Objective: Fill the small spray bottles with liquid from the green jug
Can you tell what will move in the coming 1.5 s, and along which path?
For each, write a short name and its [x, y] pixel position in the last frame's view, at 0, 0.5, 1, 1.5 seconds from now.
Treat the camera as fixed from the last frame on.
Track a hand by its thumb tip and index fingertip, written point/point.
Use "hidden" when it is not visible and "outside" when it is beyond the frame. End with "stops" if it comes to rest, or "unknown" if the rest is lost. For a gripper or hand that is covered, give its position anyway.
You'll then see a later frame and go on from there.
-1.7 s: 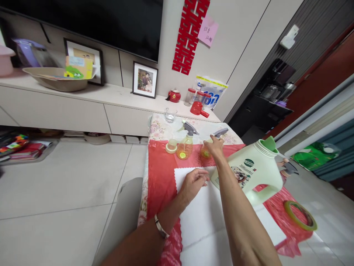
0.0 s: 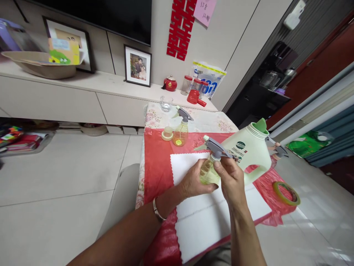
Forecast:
yellow translucent spray bottle body: [210, 172] [211, 175] [208, 168] [177, 146]
grey trigger spray head with tube: [215, 149] [221, 152] [325, 136] [200, 157]
left hand: [216, 187]/[212, 163] [218, 190]/[215, 163] [216, 184]/[209, 162] [189, 149]/[174, 140]
right hand: [214, 162]/[214, 154] [221, 159]/[221, 149] [307, 137]/[310, 130] [205, 161]/[206, 159]

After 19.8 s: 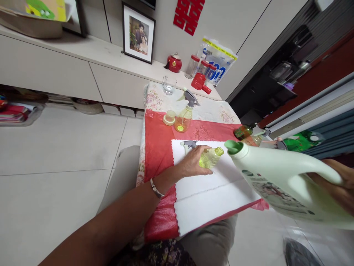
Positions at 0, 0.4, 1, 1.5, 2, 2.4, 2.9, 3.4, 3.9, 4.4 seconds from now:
yellow translucent spray bottle body: [210, 158] [209, 159] [203, 146] [198, 141] [193, 137] [198, 142] [210, 159] stops
grey trigger spray head with tube: [189, 145] [189, 145] hidden hidden [203, 151] [236, 158] outside [298, 131] [267, 136] [244, 146]
pale green detergent jug: hidden [276, 152] [250, 144] [254, 143] stops
left hand: [211, 174]/[211, 149] [210, 172]/[212, 151] [210, 158]/[203, 138] [207, 151]/[198, 133] [204, 146]/[192, 129] [207, 152]/[197, 134] [213, 176]/[213, 148] [213, 176]/[213, 149] [212, 176]/[213, 149] [214, 168]/[220, 144]

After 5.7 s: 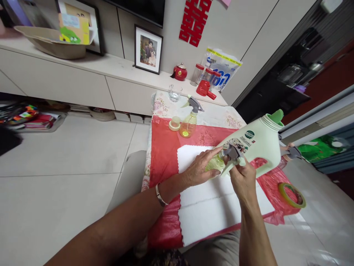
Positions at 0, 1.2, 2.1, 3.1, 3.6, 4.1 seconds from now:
grey trigger spray head with tube: [232, 155] [233, 155] [225, 148] [226, 147] stops
right hand: [229, 161]/[224, 153] [227, 160]/[225, 156] [221, 158]/[225, 157] [224, 158]/[225, 153] stops

